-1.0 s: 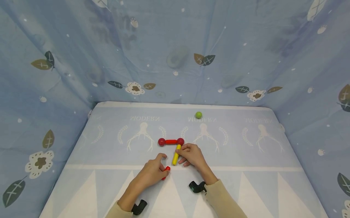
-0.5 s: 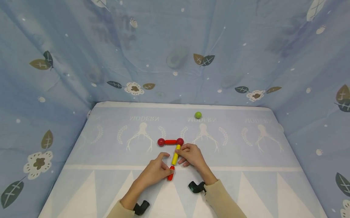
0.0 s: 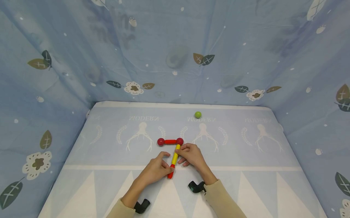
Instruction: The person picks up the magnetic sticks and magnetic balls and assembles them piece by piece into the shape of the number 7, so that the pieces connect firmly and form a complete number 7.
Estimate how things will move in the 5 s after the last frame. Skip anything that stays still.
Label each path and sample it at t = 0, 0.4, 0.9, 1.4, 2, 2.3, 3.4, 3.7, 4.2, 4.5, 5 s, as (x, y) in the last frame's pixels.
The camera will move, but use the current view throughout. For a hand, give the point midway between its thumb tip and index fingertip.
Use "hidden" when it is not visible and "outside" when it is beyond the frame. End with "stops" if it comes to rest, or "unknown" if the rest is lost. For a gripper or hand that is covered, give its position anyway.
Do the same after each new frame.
green magnetic ball: (198, 114) (198, 114) (198, 114) (198, 114) (198, 114) (199, 114) (184, 125) (174, 140) (165, 162) (164, 175) (165, 184)
left hand: (170, 163) (170, 163) (169, 158) (182, 117) (194, 113) (197, 114) (182, 125) (172, 140) (164, 163) (163, 176) (164, 185)

